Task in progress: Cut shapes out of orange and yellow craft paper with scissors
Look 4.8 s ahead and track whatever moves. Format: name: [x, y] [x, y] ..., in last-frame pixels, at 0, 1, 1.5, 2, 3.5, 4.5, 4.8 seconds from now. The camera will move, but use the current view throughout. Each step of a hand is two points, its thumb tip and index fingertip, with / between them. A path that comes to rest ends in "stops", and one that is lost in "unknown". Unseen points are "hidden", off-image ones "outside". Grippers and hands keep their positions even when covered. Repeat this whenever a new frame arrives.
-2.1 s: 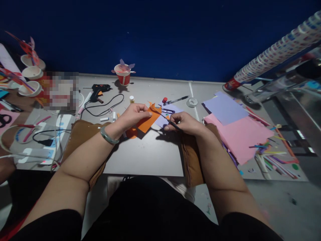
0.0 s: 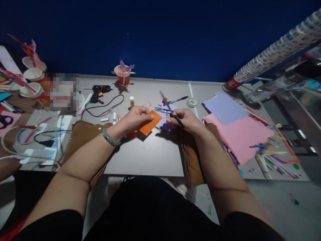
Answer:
orange craft paper piece: [150, 123] [157, 125] [158, 121] [146, 106] [153, 129] [141, 106] [143, 106]
black-handled scissors: [171, 111] [174, 110] [181, 105] [167, 113] [175, 110] [164, 112] [155, 129]
left hand: [155, 116]/[149, 118] [160, 118]/[154, 124] [158, 122]/[149, 125] [147, 107]/[148, 105] [161, 123]/[153, 126] [144, 98]/[143, 101] [143, 105]/[144, 99]
right hand: [164, 121]/[175, 123] [163, 118]/[169, 121] [168, 112]/[171, 115] [161, 118]/[170, 117] [161, 122]/[167, 118] [163, 122]/[170, 121] [164, 130]/[162, 124]

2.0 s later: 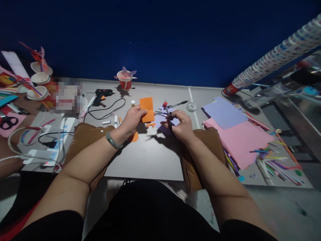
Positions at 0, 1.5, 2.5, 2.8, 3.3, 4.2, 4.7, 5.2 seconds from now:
orange craft paper piece: [147, 110] [153, 132] [142, 110] [144, 110] [148, 114] [158, 119] [162, 119] [164, 119]
black-handled scissors: [167, 116] [175, 114] [164, 116] [156, 133] [156, 135] [162, 136] stops
left hand: [148, 110]/[149, 109] [161, 126]/[153, 129] [145, 102]/[144, 105] [144, 108]/[145, 103] [148, 114]/[151, 107] [157, 126]/[163, 119] [164, 124]/[167, 120] [165, 122]/[166, 123]
right hand: [161, 121]/[170, 121] [161, 125]/[167, 122] [163, 126]/[170, 125] [165, 133]/[162, 128] [162, 133]/[162, 130] [160, 125]/[160, 127] [162, 121]/[171, 127] [164, 119]/[171, 124]

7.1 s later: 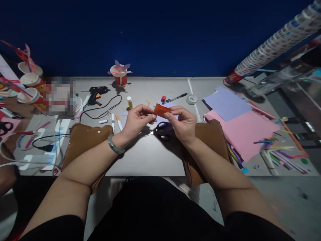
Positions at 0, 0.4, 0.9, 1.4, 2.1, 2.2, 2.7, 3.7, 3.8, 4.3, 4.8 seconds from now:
orange craft paper piece: [162, 111] [163, 113] [162, 114] [159, 116] [159, 118] [159, 118] [161, 115] [158, 118] [157, 115] [155, 113] [158, 119]
left hand: [159, 116]/[152, 112] [160, 116]/[153, 115] [161, 117]/[152, 112] [158, 114]/[153, 114] [159, 114]/[153, 117] [158, 115]/[153, 117] [159, 116]/[154, 119] [158, 116]/[152, 119] [157, 115]/[151, 118] [157, 112]/[149, 116] [159, 117]/[152, 119]
right hand: [165, 114]/[168, 117] [165, 114]/[169, 116] [164, 114]/[169, 118] [162, 115]/[166, 119] [163, 115]/[172, 110] [163, 116]/[172, 110] [162, 115]/[169, 109] [161, 114]/[164, 120] [159, 116]/[162, 121] [157, 117]/[161, 123] [161, 114]/[163, 117]

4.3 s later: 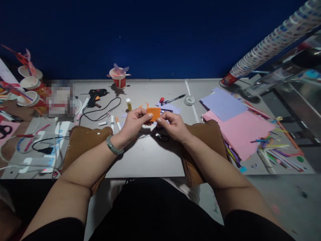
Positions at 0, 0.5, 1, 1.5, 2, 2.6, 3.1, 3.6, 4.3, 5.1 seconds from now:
orange craft paper piece: [153, 114] [156, 120] [154, 114] [155, 126] [154, 127] [155, 126] [155, 128] [169, 116] [163, 120] [157, 125]
left hand: [155, 114]/[148, 117] [157, 118]/[151, 121] [155, 114]/[148, 117] [158, 122]/[155, 122] [154, 122]/[154, 125] [151, 123]/[152, 125] [156, 122]/[155, 123] [149, 115]/[147, 118] [152, 117]/[150, 119] [155, 119]/[153, 122]
right hand: [156, 118]/[160, 124] [160, 115]/[161, 118] [157, 117]/[159, 120] [156, 118]/[160, 121] [157, 121]/[159, 124] [160, 119]/[163, 122] [158, 121]/[162, 124] [173, 108]/[175, 113] [167, 112]/[169, 115] [159, 118]/[161, 121]

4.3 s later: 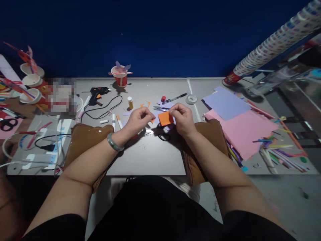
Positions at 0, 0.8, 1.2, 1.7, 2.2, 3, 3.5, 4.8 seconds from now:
orange craft paper piece: [165, 118] [159, 123] [155, 126] [155, 122] [155, 121] [153, 119] [154, 123] [151, 117]
left hand: [153, 115]/[151, 118] [157, 118]/[155, 121] [157, 120]/[156, 122] [154, 114]/[153, 116] [153, 113]/[151, 115] [153, 110]/[150, 113] [155, 115]/[154, 118] [153, 110]/[148, 113]
right hand: [169, 111]/[171, 114] [161, 117]/[162, 119] [158, 121]/[162, 124] [161, 119]/[164, 122] [162, 118]/[165, 121] [159, 115]/[162, 120] [156, 118]/[160, 122] [159, 114]/[163, 118]

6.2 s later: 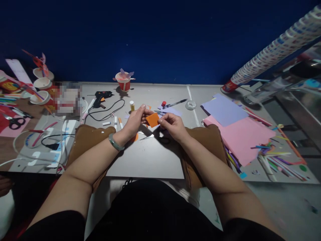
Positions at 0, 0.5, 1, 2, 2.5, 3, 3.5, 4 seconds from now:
orange craft paper piece: [152, 120] [156, 116] [157, 117] [159, 114] [159, 114] [160, 114] [159, 121] [159, 121]
left hand: [147, 103]/[152, 116] [155, 115]/[150, 119] [155, 114]/[151, 118] [155, 116]/[153, 123] [155, 118]/[153, 122] [154, 116]/[153, 118] [153, 119]/[153, 121] [157, 117]/[154, 118]

